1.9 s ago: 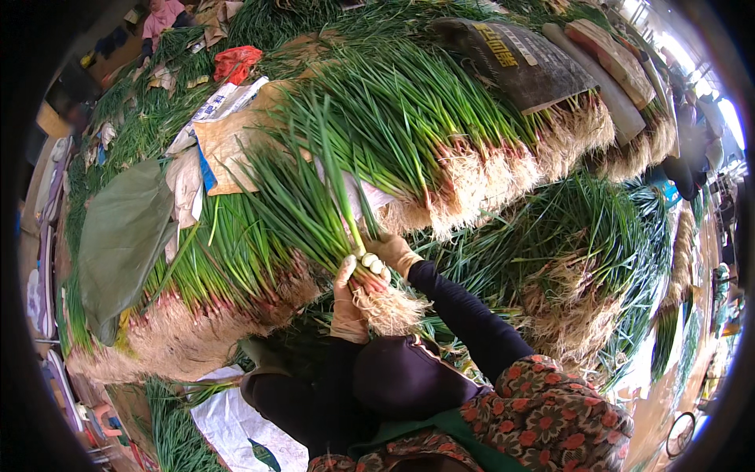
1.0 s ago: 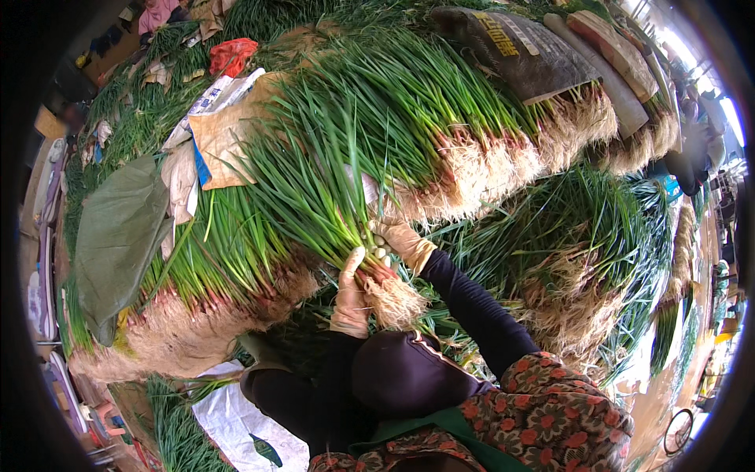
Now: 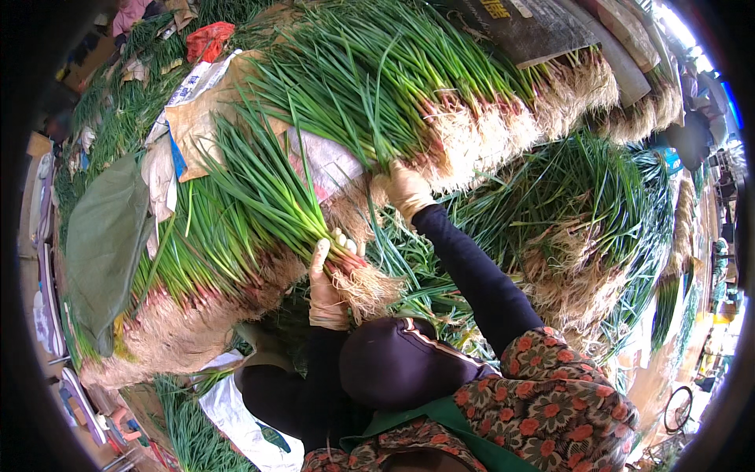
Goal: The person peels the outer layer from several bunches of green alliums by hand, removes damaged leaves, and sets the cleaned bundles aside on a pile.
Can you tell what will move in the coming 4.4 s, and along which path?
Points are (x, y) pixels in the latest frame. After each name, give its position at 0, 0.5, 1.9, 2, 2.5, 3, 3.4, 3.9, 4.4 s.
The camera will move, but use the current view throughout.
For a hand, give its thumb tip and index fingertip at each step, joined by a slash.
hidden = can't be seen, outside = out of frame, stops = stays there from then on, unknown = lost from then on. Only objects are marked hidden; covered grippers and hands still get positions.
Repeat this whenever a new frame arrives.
left hand: (320, 238)/(335, 230) (324, 236)/(355, 219) (326, 235)/(343, 216) (325, 238)/(343, 218) (340, 237)/(356, 224) (316, 242)/(344, 222) (314, 245)/(339, 230) (332, 240)/(355, 237) (333, 239)/(355, 244)
right hand: (382, 175)/(393, 167) (392, 154)/(406, 144) (433, 182)/(426, 170) (405, 172)/(403, 163) (358, 194)/(358, 198) (384, 173)/(387, 159) (411, 158)/(406, 155) (395, 264)/(385, 255) (359, 216)/(352, 200)

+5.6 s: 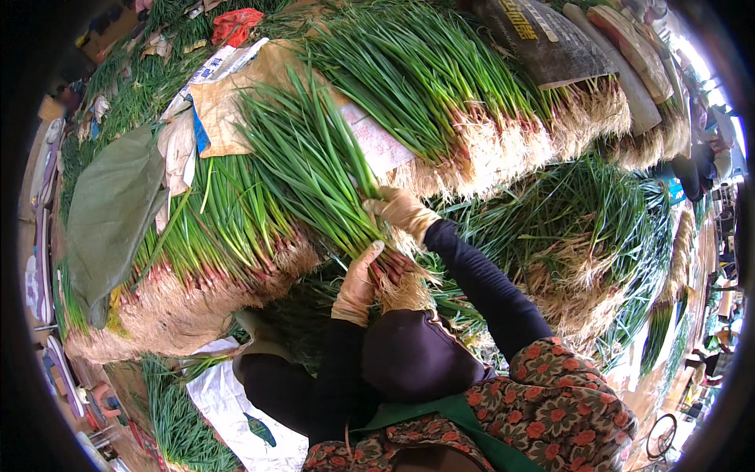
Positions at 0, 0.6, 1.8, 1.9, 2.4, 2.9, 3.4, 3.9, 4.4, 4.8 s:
large bunch of green alliums: (337, 210) (324, 207) (337, 208) (331, 211) (337, 207) (342, 200) (332, 201) (319, 214) (360, 187) (329, 190)
left hand: (380, 239)/(398, 254) (348, 237)/(377, 230) (365, 239)/(388, 246) (354, 241)/(371, 234) (362, 234)/(391, 239) (357, 238)/(378, 238) (362, 232)/(391, 233) (363, 237)/(390, 245) (345, 240)/(372, 237) (334, 236)/(351, 225)
right hand: (372, 201)/(375, 203) (604, 238)/(611, 229) (364, 211)/(367, 206) (397, 244)/(401, 239) (405, 251)/(398, 243) (391, 249)/(390, 243) (436, 192)/(440, 184) (374, 209)/(374, 215) (375, 217)/(368, 221) (434, 229)/(431, 216)

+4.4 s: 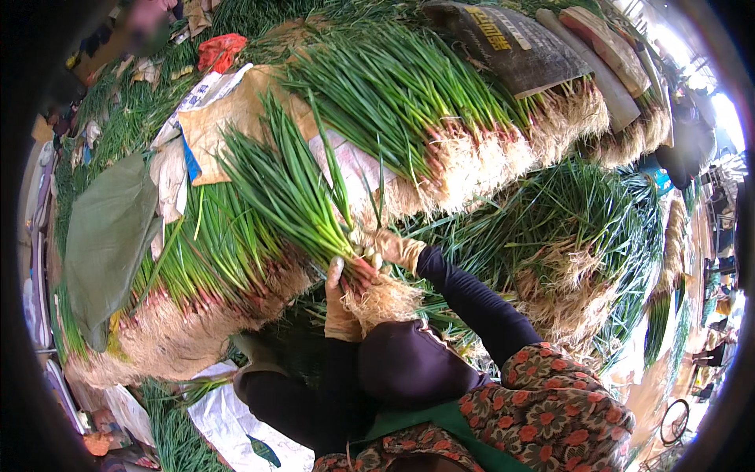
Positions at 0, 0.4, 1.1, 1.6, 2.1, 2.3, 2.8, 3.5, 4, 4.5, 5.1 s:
large bunch of green alliums: (315, 224) (287, 230) (297, 235) (290, 243) (286, 250) (262, 258) (285, 241) (279, 253) (285, 256) (285, 251) (256, 261)
left hand: (307, 275)/(332, 269) (297, 272)/(312, 260) (320, 256)/(343, 250) (313, 265)/(338, 265) (303, 278)/(320, 269) (290, 308)/(296, 290) (293, 282)/(309, 269) (299, 289)/(319, 274) (295, 290)/(315, 278) (298, 285)/(317, 276) (267, 306)/(273, 289)
right hand: (333, 250)/(328, 255) (392, 253)/(388, 241) (367, 246)/(362, 242) (371, 217)/(366, 214) (328, 240)/(326, 249) (318, 278)/(316, 277) (346, 247)/(352, 239) (351, 242)/(352, 242) (349, 257)/(355, 252) (352, 260)/(352, 255) (380, 243)/(387, 230)

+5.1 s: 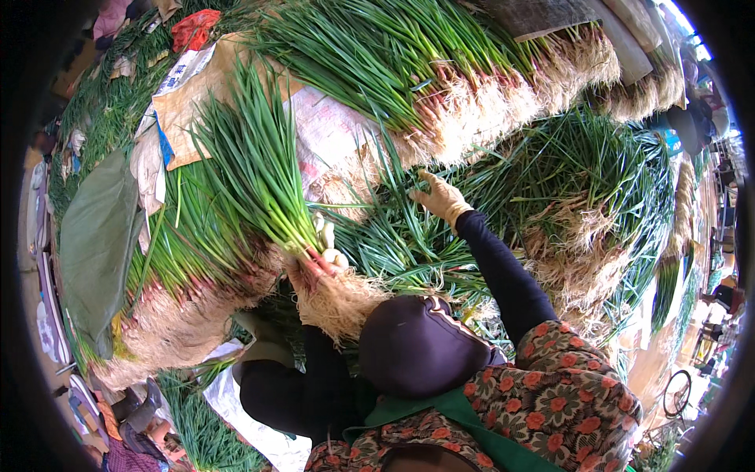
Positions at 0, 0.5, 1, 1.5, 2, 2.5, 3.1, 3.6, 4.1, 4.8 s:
large bunch of green alliums: (278, 210) (294, 180) (302, 187) (316, 188) (309, 193) (315, 200) (318, 199) (317, 192) (309, 192) (324, 190)
small handful of green alliums: hidden hidden (379, 107) (390, 111) (390, 127) (377, 138) (385, 135) stops
left hand: (291, 257)/(298, 239) (317, 211)/(338, 205) (318, 218)/(340, 208) (335, 207)/(361, 196) (323, 222)/(353, 217) (336, 224)/(362, 218) (344, 222)/(375, 217) (335, 226)/(355, 227) (331, 224)/(360, 220) (350, 223)/(375, 218)
right hand: (415, 189)/(423, 176) (412, 197)/(401, 181) (401, 148)/(392, 149) (401, 151)/(398, 149) (407, 160)/(401, 154) (399, 168)/(392, 173) (449, 220)/(449, 211) (379, 187)/(378, 176) (551, 210)/(549, 202) (385, 182)/(383, 183)

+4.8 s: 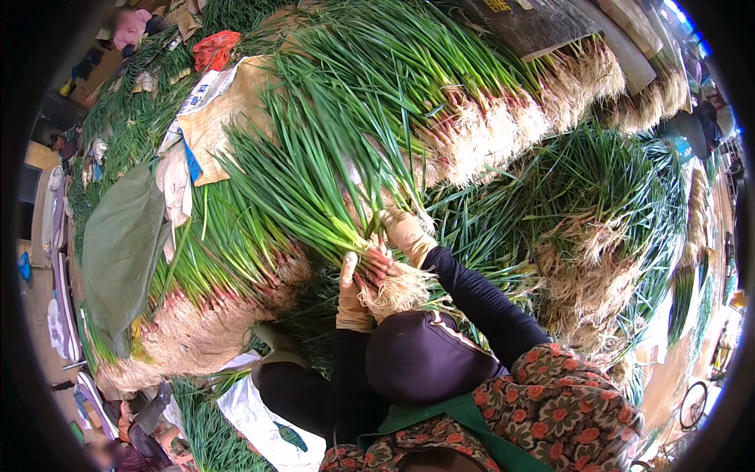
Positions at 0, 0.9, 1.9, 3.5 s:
large bunch of green alliums: (321, 222) (339, 210) (321, 219) (337, 217)
small handful of green alliums: (380, 159) (403, 153) (391, 165) (391, 165)
left hand: (347, 252)/(370, 246) (338, 258)/(361, 255) (326, 255)/(349, 245) (347, 251)/(387, 250)
right hand: (378, 212)/(376, 213) (382, 213)/(379, 217) (414, 236)/(415, 235) (380, 225)/(376, 223)

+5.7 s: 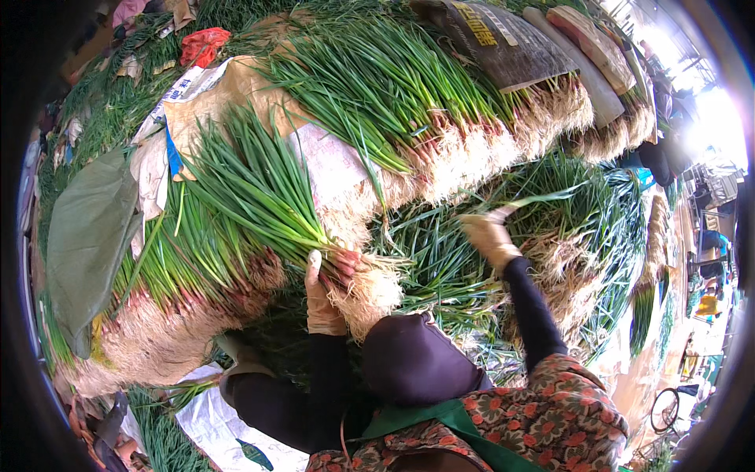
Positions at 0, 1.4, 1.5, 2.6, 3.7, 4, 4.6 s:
large bunch of green alliums: (287, 219) (272, 231) (276, 237) (289, 238) (289, 237) (287, 243) (285, 243)
small handful of green alliums: (360, 136) (345, 148) (335, 165) (343, 200) (325, 176) (332, 203) (341, 187)
left hand: (307, 247)/(345, 245) (296, 260)/(321, 243) (299, 259)/(327, 244) (306, 260)/(333, 250) (314, 265)/(338, 260) (296, 273)/(324, 263) (296, 277)/(332, 272)
right hand: (474, 219)/(462, 213) (392, 198)/(399, 182) (371, 226)/(368, 214) (355, 254)/(353, 244) (328, 227)/(331, 219) (327, 240)/(323, 232) (344, 187)/(342, 194)

